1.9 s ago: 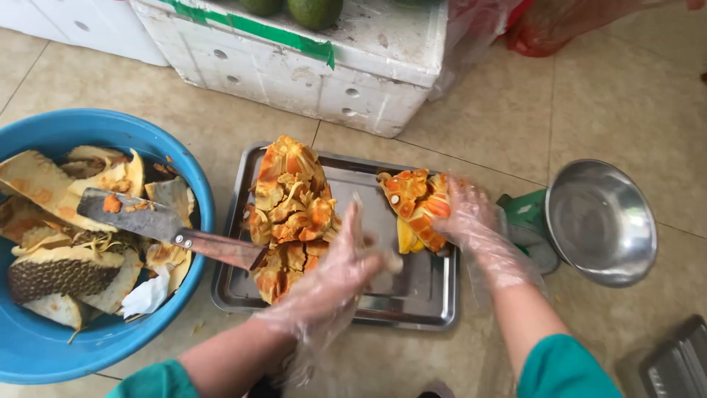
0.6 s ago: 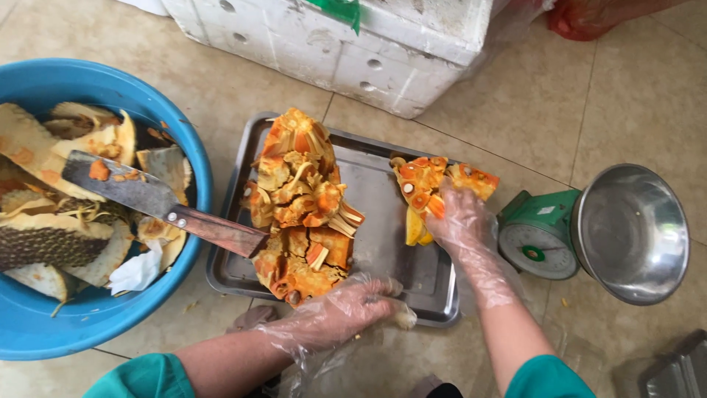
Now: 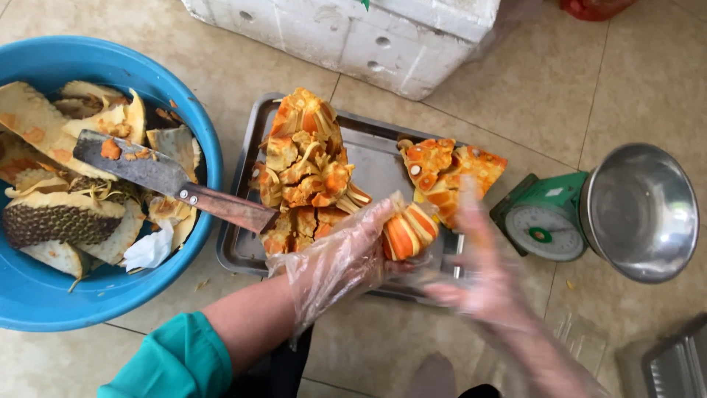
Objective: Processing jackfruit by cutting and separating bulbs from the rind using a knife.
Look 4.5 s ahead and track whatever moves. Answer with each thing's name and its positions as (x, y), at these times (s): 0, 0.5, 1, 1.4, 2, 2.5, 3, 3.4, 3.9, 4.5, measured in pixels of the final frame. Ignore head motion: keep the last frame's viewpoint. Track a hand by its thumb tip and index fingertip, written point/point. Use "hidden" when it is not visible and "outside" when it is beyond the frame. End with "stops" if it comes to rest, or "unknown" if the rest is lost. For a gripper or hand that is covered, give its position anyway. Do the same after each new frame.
orange jackfruit bulb: (399, 238) (437, 294) (429, 295) (392, 261) (403, 253) (409, 264) (410, 271) (410, 273) (398, 264) (408, 257)
orange jackfruit bulb with pale fibres: (419, 227) (453, 281) (449, 287) (420, 260) (427, 246) (429, 254) (427, 269) (431, 264) (425, 264) (427, 274)
left hand: (402, 199)/(415, 208) (466, 254)/(458, 244) (456, 266)/(448, 261) (405, 228)/(405, 240) (424, 214)/(421, 225) (431, 233)/(429, 233) (443, 256)/(436, 283) (453, 260)/(441, 284) (422, 240)/(427, 248) (417, 224)/(437, 241)
right hand: (421, 288)/(469, 198) (456, 293)/(467, 289) (469, 285)/(470, 278) (426, 241)/(434, 254) (408, 272)/(423, 232) (432, 256)/(432, 235) (417, 264)/(416, 243) (417, 271)/(416, 246) (430, 265)/(426, 243) (429, 257)/(428, 234)

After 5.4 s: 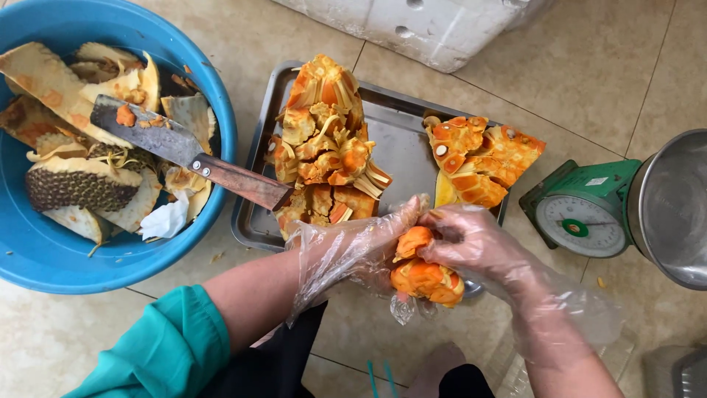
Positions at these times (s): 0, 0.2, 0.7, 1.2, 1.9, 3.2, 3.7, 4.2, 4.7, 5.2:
orange jackfruit bulb: (413, 241) (420, 228) (433, 221) (442, 228) (444, 231) (455, 237) (465, 222) (486, 205) (470, 199) (431, 186)
orange jackfruit bulb with pale fibres: (430, 281) (429, 273) (421, 271) (422, 273) (419, 274) (420, 276) (425, 253) (424, 219) (401, 214) hidden
left hand: (420, 188)/(451, 226) (416, 181)/(453, 222) (422, 226)/(426, 224) (409, 244)/(418, 236) (424, 222)/(436, 230) (409, 233)/(418, 236) (428, 220)/(421, 221) (431, 238)/(428, 201) (401, 222)/(393, 225) (407, 210)/(406, 216)
right hand: (418, 252)/(418, 231) (414, 246)/(416, 236) (418, 235)/(425, 208) (441, 234)/(438, 209) (436, 248)/(442, 212) (444, 251)/(449, 221) (460, 230)/(470, 207) (484, 206)/(494, 199) (474, 203)/(481, 188) (437, 181)/(442, 169)

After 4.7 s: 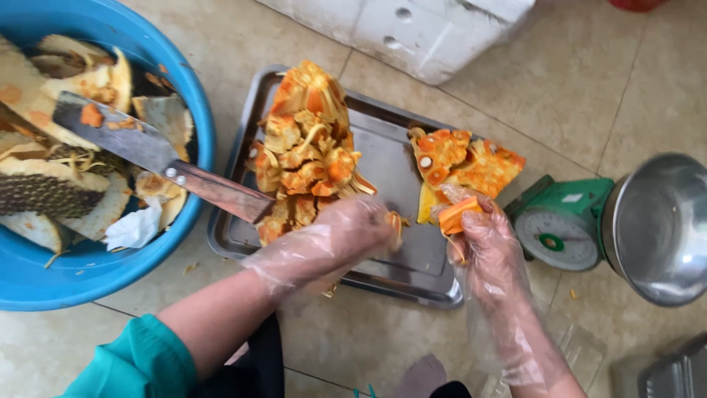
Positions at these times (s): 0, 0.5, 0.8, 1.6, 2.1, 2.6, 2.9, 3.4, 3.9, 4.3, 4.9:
wooden-handled cleaver knife: (160, 159) (160, 159) (160, 159) (129, 145) (114, 177) (203, 229) (207, 228) (202, 229) (193, 229) (210, 225) (158, 223)
orange jackfruit bulb: (460, 214) (411, 202) (405, 212) outside outside outside outside outside outside outside (46, 256)
left hand: (392, 237)/(383, 240) (399, 227)/(398, 233) (367, 238)/(374, 186) (33, 243)/(54, 211) (24, 228)/(43, 213) (21, 223)/(54, 206) (12, 219)/(47, 200) outside/(37, 193) outside/(48, 195) (22, 210)/(56, 201) (103, 255)/(128, 243)
right hand: (464, 218)/(470, 204) (429, 197)/(435, 185) (428, 212)/(439, 188) (160, 196)/(155, 132) (111, 237)/(159, 172) (212, 266)/(230, 208) (222, 268)/(232, 210) (198, 268)/(232, 222) (180, 267)/(220, 241) (196, 262)/(242, 236) (118, 258)/(184, 226)

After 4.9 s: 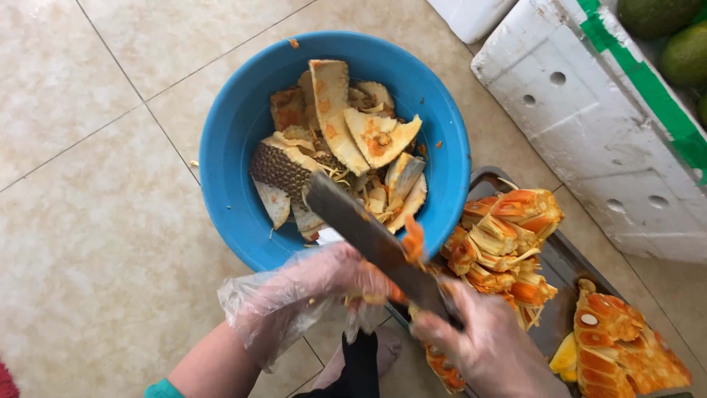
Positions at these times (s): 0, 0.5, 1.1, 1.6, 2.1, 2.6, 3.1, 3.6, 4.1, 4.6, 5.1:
wooden-handled cleaver knife: (403, 272) (404, 209) stops
orange jackfruit bulb: (383, 285) (383, 265) (404, 270) (441, 282) outside outside outside outside outside hidden hidden
orange jackfruit bulb with pale fibres: hidden hidden hidden hidden hidden (511, 352) (511, 352) (511, 347) (551, 380) (468, 299) (409, 271)
left hand: (393, 294)/(401, 289) (382, 282)/(394, 255) (408, 291)/(415, 278) (433, 301)/(454, 271) outside outside outside (441, 263)/(411, 167) (467, 336)/(481, 293) (465, 280)/(501, 280) (392, 233)/(405, 243)
right hand: (421, 312)/(420, 285) (406, 230)/(433, 196) (422, 276)/(419, 262) (482, 296)/(494, 256) outside outside outside (513, 375)/(529, 342) outside/(567, 357) (503, 330)/(525, 284) (426, 290)/(427, 259)

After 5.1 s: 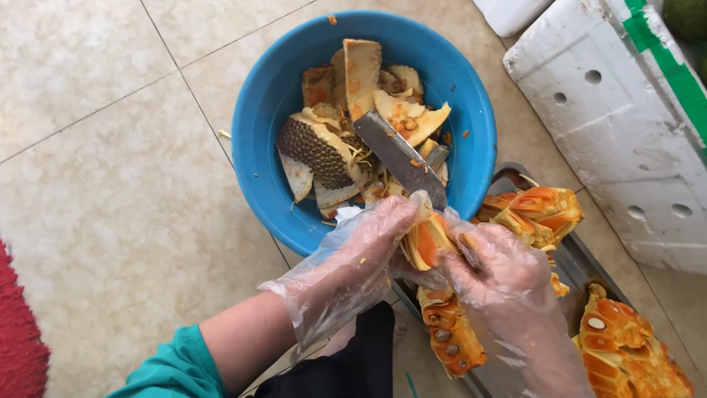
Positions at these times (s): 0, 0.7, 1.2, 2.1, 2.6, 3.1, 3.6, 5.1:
orange jackfruit bulb with pale fibres: (428, 240) (421, 251) (404, 232) (404, 237) (407, 234) (403, 224) (404, 232) (386, 259)
left hand: (419, 194)/(428, 210) (431, 216)/(433, 233) (408, 185)/(434, 212) (409, 196)/(412, 203) (402, 189)/(430, 215) (392, 178)/(407, 218) (407, 191)/(412, 209) (398, 239)/(421, 258)
right hand: (445, 254)/(449, 226) (451, 254)/(438, 260) (436, 222)/(432, 193) (430, 183)/(435, 201) (440, 191)/(447, 198) (417, 232)/(414, 225) (415, 225)/(407, 223) (442, 226)/(446, 222)

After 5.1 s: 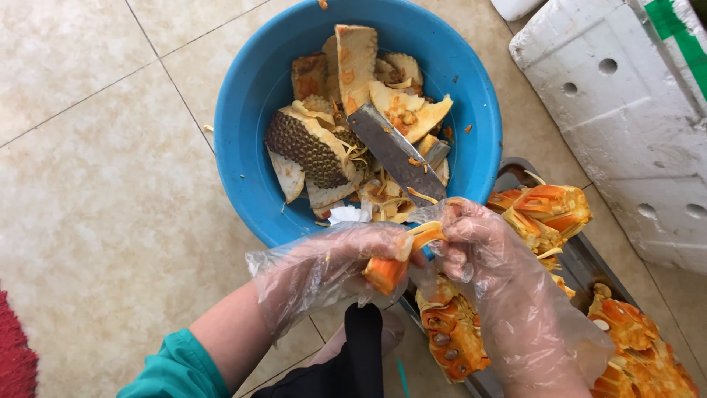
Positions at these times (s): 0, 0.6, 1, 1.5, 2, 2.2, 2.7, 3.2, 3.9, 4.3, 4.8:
orange jackfruit bulb with pale fibres: (387, 269) (366, 262) (366, 261) (370, 244) (373, 248) (373, 233) (392, 222) (397, 239) (389, 239) (393, 233) (392, 231)
left hand: (399, 254)/(425, 272) (381, 240)/(423, 241) (373, 229)/(408, 244) (376, 198)/(415, 220) (385, 206)/(399, 240) (373, 178)/(394, 221) (381, 178)/(402, 192) (400, 202)/(401, 206) (393, 198)/(402, 209) (401, 194)/(408, 201) (406, 191)/(406, 221)
right hand: (447, 235)/(451, 230) (440, 219)/(429, 197) (399, 234)/(382, 219) (394, 218)/(378, 192) (415, 206)/(420, 213) (441, 197)/(452, 212) (411, 228)/(417, 211) (428, 230)/(432, 240) (419, 239)/(411, 233) (435, 237)/(428, 239) (436, 224)/(432, 221)

